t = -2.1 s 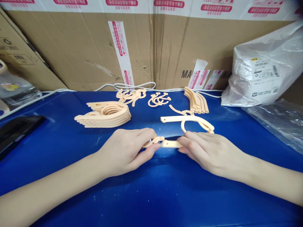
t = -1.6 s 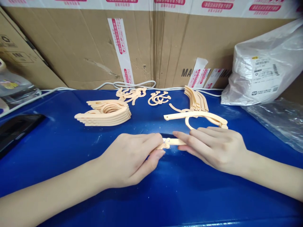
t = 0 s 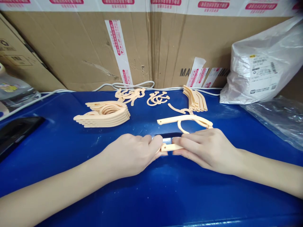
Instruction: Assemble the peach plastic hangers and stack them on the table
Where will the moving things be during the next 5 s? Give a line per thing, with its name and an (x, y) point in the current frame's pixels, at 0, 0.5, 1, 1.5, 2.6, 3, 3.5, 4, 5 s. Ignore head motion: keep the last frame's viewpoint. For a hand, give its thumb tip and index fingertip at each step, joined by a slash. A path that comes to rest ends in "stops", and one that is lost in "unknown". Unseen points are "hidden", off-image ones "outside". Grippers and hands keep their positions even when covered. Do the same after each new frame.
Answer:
peach folding hanger body: (190, 126) (188, 128) (190, 126) (191, 126) (190, 126) (189, 126) (189, 127) (180, 128) (179, 126)
peach plastic hanger clip: (160, 149) (161, 146) (158, 148) (159, 147) (158, 147) (157, 149) hidden hidden (110, 132)
left hand: (162, 149)/(151, 151) (162, 150)/(150, 150) (169, 155)/(151, 151) (170, 155)/(150, 151) (164, 148)/(148, 150) (163, 148)/(146, 152) (166, 154)/(156, 156) (159, 146)/(150, 149) (145, 149)/(145, 152)
right hand: (176, 151)/(177, 147) (175, 152)/(178, 149) (175, 153)/(175, 146) (175, 151)/(176, 145) (177, 150)/(176, 147) (177, 150)/(177, 148) (177, 157)/(175, 150) (186, 124)/(182, 125) (187, 120)/(177, 115)

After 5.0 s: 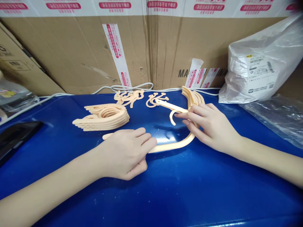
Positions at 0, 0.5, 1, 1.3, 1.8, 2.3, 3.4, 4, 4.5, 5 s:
peach folding hanger body: (179, 127) (178, 125) (179, 128) (179, 128) (179, 129) (180, 129) (174, 129) (170, 138) (168, 140) (167, 146)
peach plastic hanger clip: (110, 136) (156, 115) (160, 128) (161, 132) (166, 135) (168, 139) (158, 135) (156, 135) stops
left hand: (145, 152)/(145, 154) (148, 138)/(157, 138) (148, 142)/(156, 141) (158, 156)/(156, 147) (157, 155)/(160, 143) (158, 155)/(163, 144) (151, 140)/(158, 132) (146, 134)/(143, 130) (142, 134)/(139, 133) (159, 141)/(150, 131)
right hand: (186, 122)/(176, 117) (186, 122)/(177, 118) (185, 121)/(178, 118) (183, 122)/(178, 119) (182, 124)/(177, 119) (182, 125)/(180, 122) (180, 132)/(180, 129) (176, 144)/(175, 142) (175, 147)/(175, 144) (176, 171)/(171, 152)

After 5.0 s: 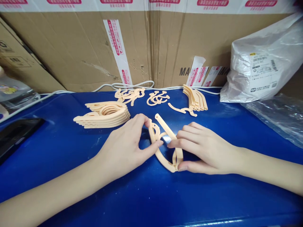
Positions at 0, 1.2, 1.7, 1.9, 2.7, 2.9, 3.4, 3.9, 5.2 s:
peach folding hanger body: (168, 144) (148, 134) (149, 134) (149, 134) (150, 135) (154, 135) (156, 134) (155, 127) (157, 126)
peach plastic hanger clip: (156, 131) (154, 119) (155, 120) (155, 120) (156, 121) (156, 121) (158, 119) (159, 116) (160, 116)
peach plastic hanger clip: (181, 110) (181, 110) (181, 110) (180, 112) (174, 122) (174, 122) (179, 124) (189, 121) (185, 126)
left hand: (159, 139)/(150, 129) (149, 125)/(149, 122) (147, 125)/(147, 124) (146, 125)/(147, 124) (152, 128)/(151, 125) (160, 142)/(157, 135) (161, 145)/(158, 146) (161, 136)/(156, 140) (161, 135)/(153, 140)
right hand: (177, 168)/(172, 150) (177, 151)/(167, 145) (195, 113)/(201, 116) (190, 117)/(196, 120) (181, 129)/(175, 127) (179, 131)/(177, 129) (183, 126)/(180, 125) (185, 126)/(184, 121) (183, 129)/(179, 129)

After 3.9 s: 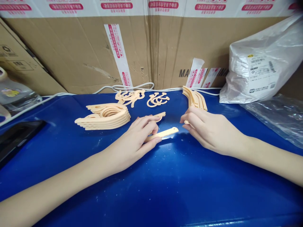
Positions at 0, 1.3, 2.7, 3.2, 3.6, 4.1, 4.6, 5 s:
peach folding hanger body: (155, 128) (157, 128) (159, 128) (160, 129) (160, 130) (160, 132) (160, 133) (159, 135)
peach plastic hanger clip: (159, 118) (159, 117) (163, 118) (164, 118) (165, 119) (164, 120) (165, 122) (165, 123)
peach plastic hanger clip: (187, 122) (184, 127) (187, 128) (186, 129) (185, 131) (183, 134) (181, 136) (183, 138)
left hand: (160, 137)/(156, 141) (160, 137)/(153, 141) (162, 139)/(155, 142) (161, 140)/(164, 140) (161, 140)/(161, 143) (160, 140)/(159, 145) (161, 142)/(160, 145) (161, 144)/(161, 146)
right hand: (184, 128)/(183, 123) (183, 130)/(179, 130) (178, 133)/(185, 140) (178, 132)/(188, 140) (179, 136)/(186, 138) (179, 138)/(188, 136) (179, 137)/(189, 135) (177, 140)/(187, 138)

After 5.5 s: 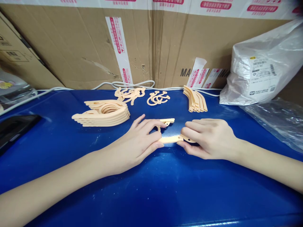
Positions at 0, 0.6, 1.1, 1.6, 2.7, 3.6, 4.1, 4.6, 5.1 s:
peach folding hanger body: (161, 134) (157, 132) (155, 141) (153, 142) (159, 133) (172, 147) (172, 149) (163, 130) (166, 128)
peach plastic hanger clip: (167, 124) (156, 113) (153, 108) (152, 108) (155, 111) (172, 129) (162, 135) (154, 124) (154, 121)
peach plastic hanger clip: (187, 139) (191, 143) (188, 165) (178, 151) hidden (160, 136) (157, 146) (151, 135) (151, 134)
left hand: (163, 143)/(162, 146) (158, 132)/(158, 135) (152, 129)/(160, 127) (152, 131)/(160, 126) (155, 132)/(162, 126) (151, 137)/(161, 126) (155, 154)/(167, 127) (152, 139)/(160, 117) (153, 140)/(161, 117)
right hand: (179, 141)/(189, 140) (180, 148)/(189, 143) (189, 163)/(182, 162) (180, 155)/(166, 150) (183, 155)/(168, 151) (181, 135)/(178, 134) (179, 151)/(171, 139) (179, 131)/(181, 131) (182, 129)/(185, 136)

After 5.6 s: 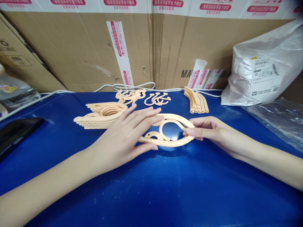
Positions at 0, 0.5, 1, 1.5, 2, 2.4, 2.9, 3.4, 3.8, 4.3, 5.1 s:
peach folding hanger body: (167, 131) (167, 132) (166, 134) (166, 135) (167, 144) (125, 88) (98, 103) (101, 107) (102, 107) (104, 108) (118, 109)
peach plastic hanger clip: (153, 136) (153, 137) (153, 139) (152, 141) (158, 151) hidden hidden hidden hidden hidden hidden
left hand: (157, 146)/(164, 120) (158, 147)/(165, 122) (158, 146)/(166, 121) (156, 146)/(167, 123) (162, 154)/(172, 131) (124, 113)/(128, 68) (99, 108)/(103, 91) (104, 112)/(110, 96) (103, 114)/(110, 96) (104, 115)/(111, 95) (140, 123)/(142, 91)
right hand: (184, 132)/(187, 139) (183, 132)/(188, 140) (183, 137)/(189, 142) (182, 142)/(187, 143) (183, 151)/(182, 148) (184, 134)/(175, 127) (183, 139)/(172, 130) stops

